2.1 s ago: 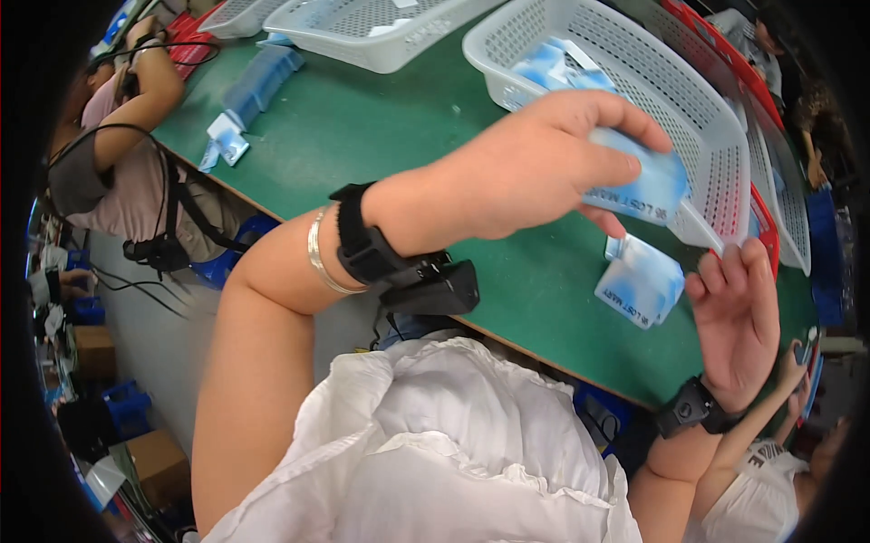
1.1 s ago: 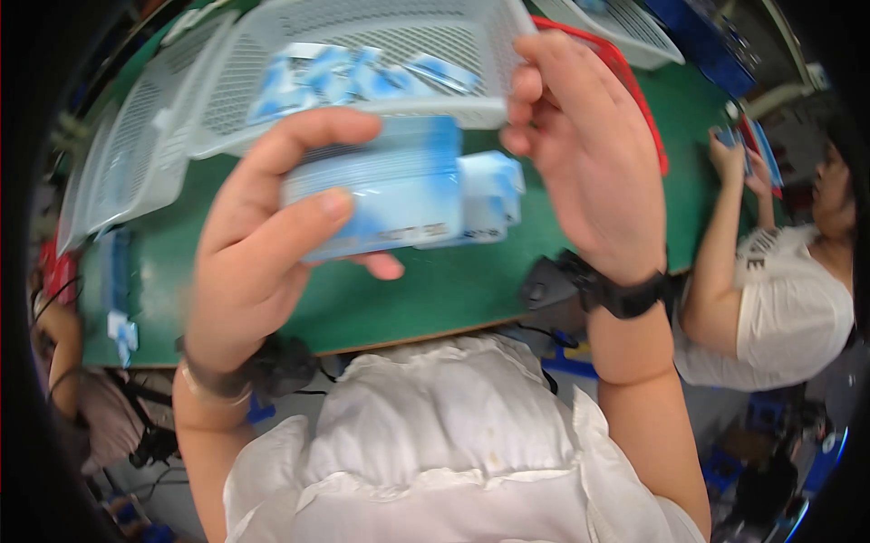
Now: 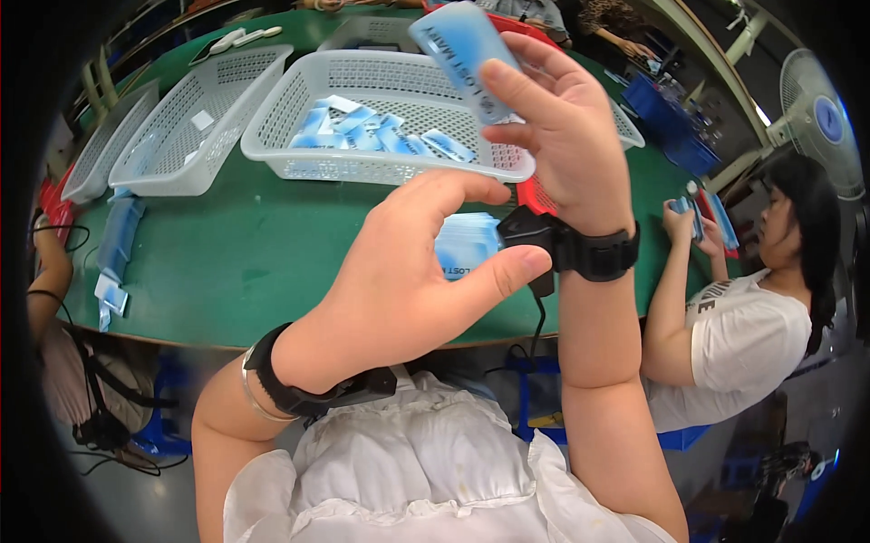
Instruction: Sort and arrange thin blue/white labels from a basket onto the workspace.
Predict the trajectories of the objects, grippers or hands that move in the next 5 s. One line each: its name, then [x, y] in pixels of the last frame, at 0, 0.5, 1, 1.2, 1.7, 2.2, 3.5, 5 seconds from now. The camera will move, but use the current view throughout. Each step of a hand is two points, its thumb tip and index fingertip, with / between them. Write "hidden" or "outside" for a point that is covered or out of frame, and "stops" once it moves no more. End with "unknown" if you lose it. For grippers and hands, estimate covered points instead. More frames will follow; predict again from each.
thick stack of blue/white labels: [465, 61] [473, 87] [486, 74] [493, 79] [500, 83] [524, 92] [555, 66] [442, 141]
left hand: [521, 258]/[504, 201] [554, 299]/[541, 255] [541, 317]/[534, 298] [548, 318]/[539, 308] [562, 334]/[543, 338] [529, 264]/[525, 216] [592, 340]/[569, 275] [544, 311]/[546, 297]
right hand: [491, 66]/[493, 41] [488, 86]/[494, 66] [498, 86]/[525, 50] [500, 88]/[527, 56] [505, 96]/[527, 77] [550, 57]/[547, 44] [543, 45]/[608, 14] [447, 177]/[500, 97]

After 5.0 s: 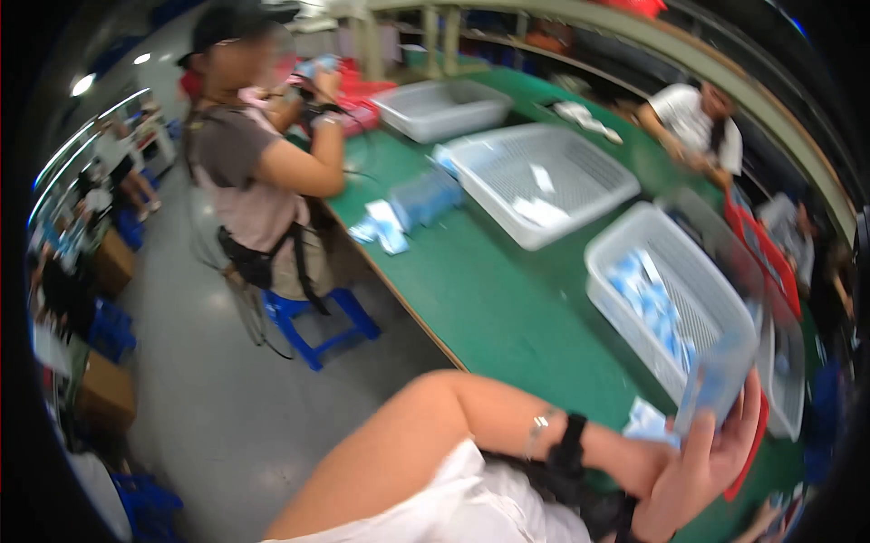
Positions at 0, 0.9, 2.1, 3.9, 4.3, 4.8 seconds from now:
thick stack of blue/white labels: [718, 377] [786, 334] [815, 339] [610, 427] [598, 437] [729, 356]
left hand: [663, 500]/[671, 492] [692, 471]/[698, 450] [673, 497]/[707, 483] [688, 365]/[688, 334] [687, 379]/[688, 342] [698, 358]/[699, 348]
right hand: [711, 404]/[753, 369] [788, 326]/[818, 323] [800, 352]/[837, 347] [592, 474]/[655, 401] [587, 482]/[643, 409] [732, 387]/[766, 339]

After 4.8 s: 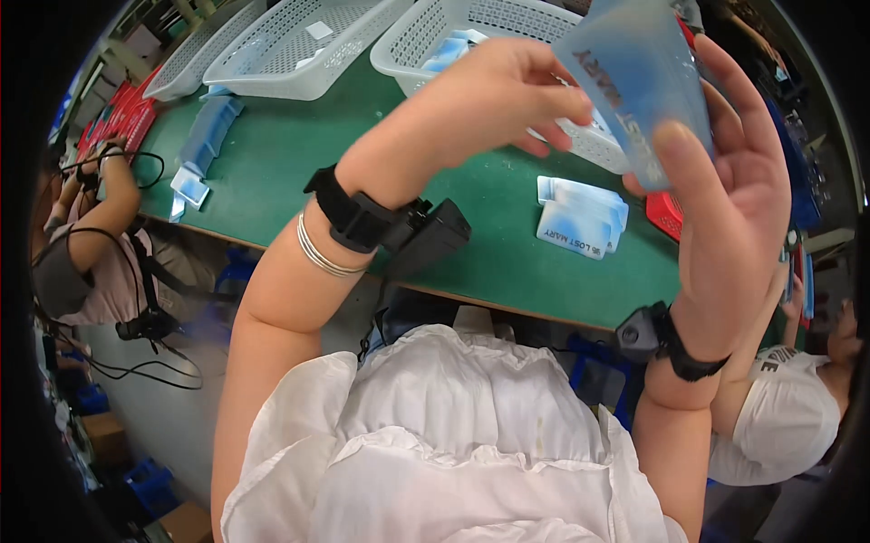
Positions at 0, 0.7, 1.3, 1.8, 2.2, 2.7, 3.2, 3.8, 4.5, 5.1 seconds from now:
thick stack of blue/white labels: [636, 84] [622, 44] [634, 13] outside [668, 24] [684, 33] [766, 76] [751, 226] [672, 255] [577, 245]
left hand: [592, 110]/[589, 100] [622, 199]/[597, 99] [656, 246]/[685, 230] [658, 290]/[665, 281] [652, 327]/[681, 262] [621, 334]/[640, 306] [671, 334]/[692, 320] [584, 392]/[663, 338] [561, 378]/[591, 189] [544, 286]/[586, 187]
right hand: [667, 127]/[689, 52] [663, 69]/[646, 36] [662, 26]/[620, 14] [650, 29]/[607, 12] [691, 24]/[664, 13] [669, 70]/[737, 37] unknown

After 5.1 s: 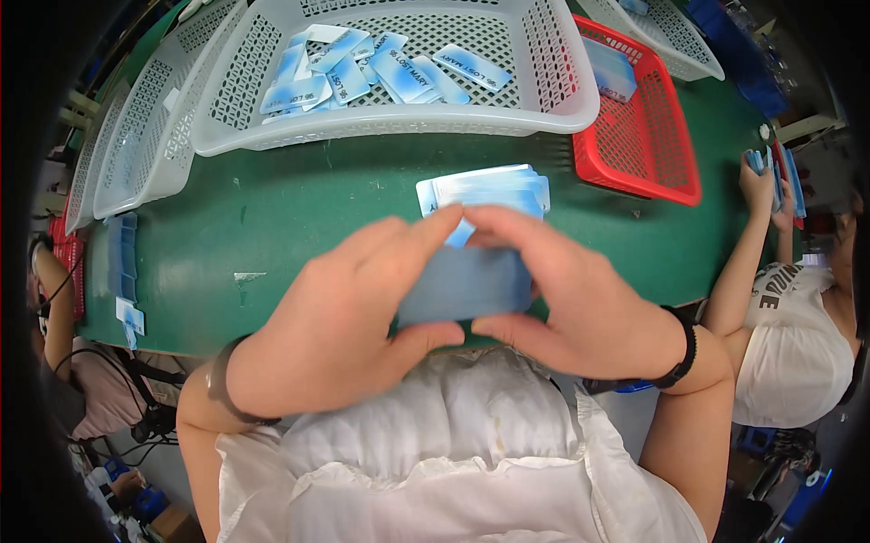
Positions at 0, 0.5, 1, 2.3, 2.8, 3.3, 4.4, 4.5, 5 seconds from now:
thick stack of blue/white labels: [465, 282] [432, 313] [440, 304] [456, 292] [443, 299] [371, 236] [388, 211] [388, 209] [379, 207]
small loose pile of blue/white labels: [485, 197] [485, 197] [471, 214] [487, 169] [470, 191] [436, 181] [467, 239] stops
left hand: [442, 337]/[456, 200] [417, 350]/[424, 260] [428, 341]/[428, 275] [441, 326]/[431, 269] [428, 330]/[420, 269] [387, 278]/[378, 221] [388, 234]/[390, 191] [385, 229]/[384, 189] [360, 211]/[376, 185]
right hand: [490, 323]/[469, 207] [451, 344]/[432, 272] [511, 242]/[487, 163] [520, 194]/[493, 133] [503, 213]/[475, 152] [447, 236]/[434, 128] [468, 200]/[461, 158] [471, 194]/[465, 162] [463, 192]/[469, 184]

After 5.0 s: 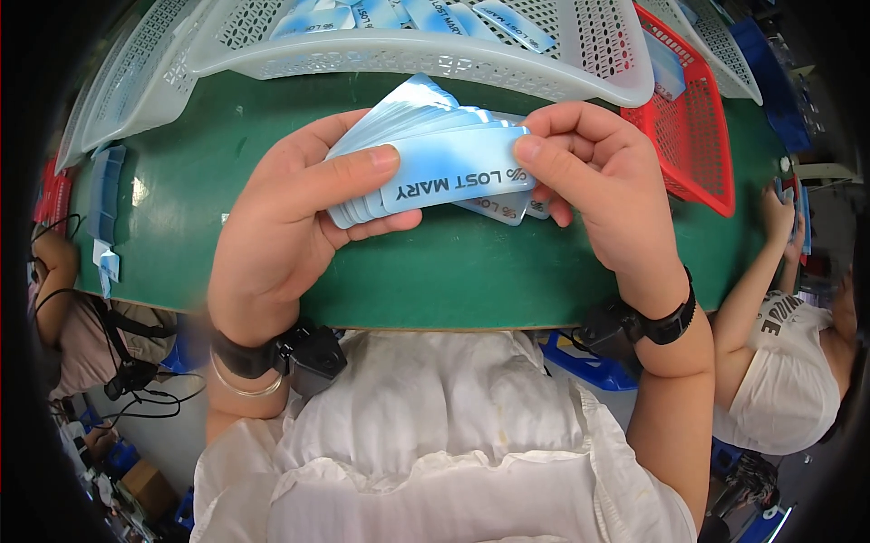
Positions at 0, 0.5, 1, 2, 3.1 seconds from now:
thick stack of blue/white labels: [408, 147] [407, 145] [372, 127] [442, 165] [448, 165]
single blue/white LOST MARY label: [454, 170] [459, 177] [486, 203] [529, 223] hidden
left hand: [389, 143]/[405, 124] [390, 157]/[402, 131] [316, 114]/[352, 93] [443, 186]/[430, 129] [460, 190]/[426, 131]
right hand: [515, 145]/[517, 139] [515, 151]/[512, 146] [515, 208]/[530, 177] [524, 181]/[524, 141] [496, 188]/[531, 142]

